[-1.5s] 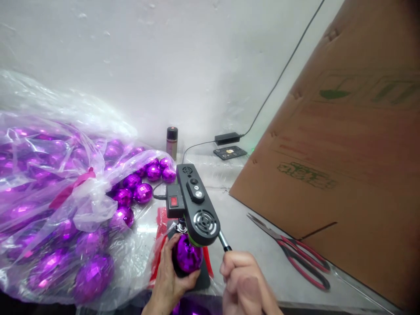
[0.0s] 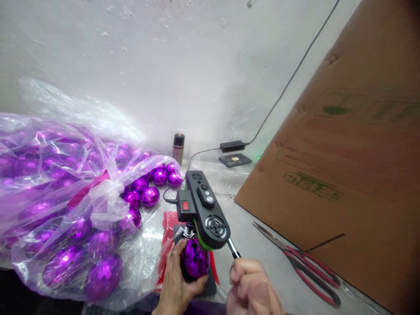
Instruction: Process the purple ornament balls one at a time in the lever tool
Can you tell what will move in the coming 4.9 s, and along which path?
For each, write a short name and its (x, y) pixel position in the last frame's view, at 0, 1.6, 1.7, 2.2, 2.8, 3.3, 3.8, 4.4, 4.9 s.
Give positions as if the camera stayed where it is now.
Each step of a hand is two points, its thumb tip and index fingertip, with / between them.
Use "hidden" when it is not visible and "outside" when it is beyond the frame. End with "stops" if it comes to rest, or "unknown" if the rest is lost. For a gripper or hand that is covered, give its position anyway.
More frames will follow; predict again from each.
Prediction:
purple faceted ornament ball: (150, 198) (152, 193) (154, 192) (188, 273) (187, 260) (194, 258) stops
black-handled metal press lever: (255, 292) hidden (261, 281) (264, 279) (266, 279) (267, 280) (258, 288) (257, 292) (256, 293)
left hand: (196, 272)/(184, 243) (159, 196)/(158, 186) (158, 196)/(154, 185) (186, 281)/(171, 251) (188, 273)/(172, 243) (195, 271)/(182, 236) (194, 271)/(183, 239) stops

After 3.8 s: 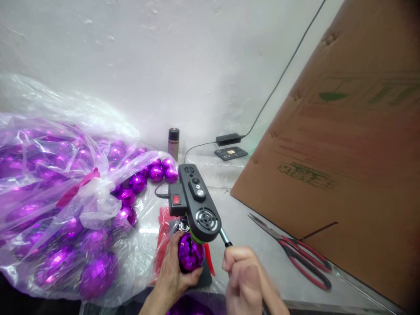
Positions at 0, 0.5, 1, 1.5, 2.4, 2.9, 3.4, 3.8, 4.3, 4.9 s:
purple faceted ornament ball: (138, 183) (138, 183) (138, 183) (138, 183) (138, 183) (134, 179) (146, 176) (152, 256) (182, 260) (187, 256)
black-handled metal press lever: (247, 280) (247, 284) (247, 285) (242, 285) (244, 269) (245, 274) (246, 279) (250, 277) stops
right hand: (245, 255)/(228, 297) (243, 263)/(228, 294) (243, 265)/(225, 293) (240, 269)/(223, 297) (246, 244)/(224, 275) unknown

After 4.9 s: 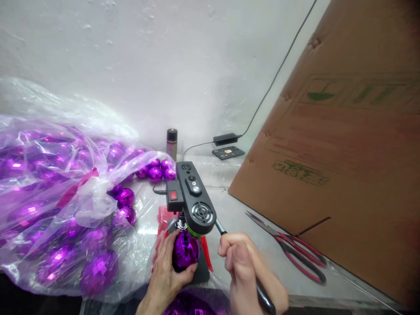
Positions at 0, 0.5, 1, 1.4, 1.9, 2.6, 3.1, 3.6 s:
purple faceted ornament ball: (186, 250) (186, 252) (174, 240) (177, 243) (186, 245) (189, 248) stops
left hand: (187, 262)/(179, 232) (188, 265)/(180, 232) (170, 238)/(166, 228) (172, 239)/(169, 228) (188, 250)/(179, 227) (191, 259)/(183, 232) (189, 258)/(183, 232) (194, 258)/(183, 231)
right hand: (240, 239)/(221, 268) (236, 237)/(226, 277) (238, 239)/(224, 279) (242, 232)/(223, 270) (239, 233)/(224, 270) (238, 237)/(222, 271) (238, 254)/(221, 281) (237, 254)/(221, 282)

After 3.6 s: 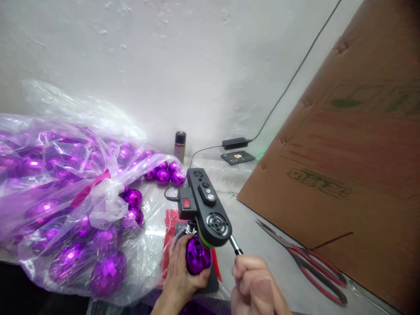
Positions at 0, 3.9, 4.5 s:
purple faceted ornament ball: (133, 218) (156, 220) (185, 253)
black-handled metal press lever: (256, 289) (264, 281) (268, 281)
left hand: (200, 265)/(190, 237) (159, 218)/(150, 209) (190, 258)/(172, 236)
right hand: (253, 269)/(235, 298) (257, 245)/(239, 280) (254, 245)/(241, 285)

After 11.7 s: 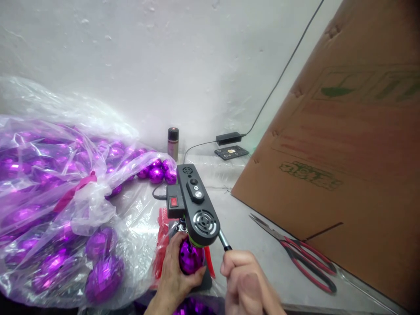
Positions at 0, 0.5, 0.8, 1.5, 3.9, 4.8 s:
purple faceted ornament ball: (156, 174) (156, 174) (156, 174) (156, 174) (143, 239) (185, 250)
black-handled metal press lever: (247, 285) (248, 288) (247, 288) (246, 290) (248, 281) (253, 278)
left hand: (195, 264)/(184, 235) (197, 263)/(185, 234) (196, 264)/(185, 234) (195, 261)/(186, 234) (132, 228)/(142, 220) (187, 256)/(174, 234)
right hand: (242, 267)/(223, 298) (240, 267)/(224, 298) (239, 270)/(225, 299) (241, 270)/(222, 297) (248, 252)/(225, 279) (249, 244)/(225, 281)

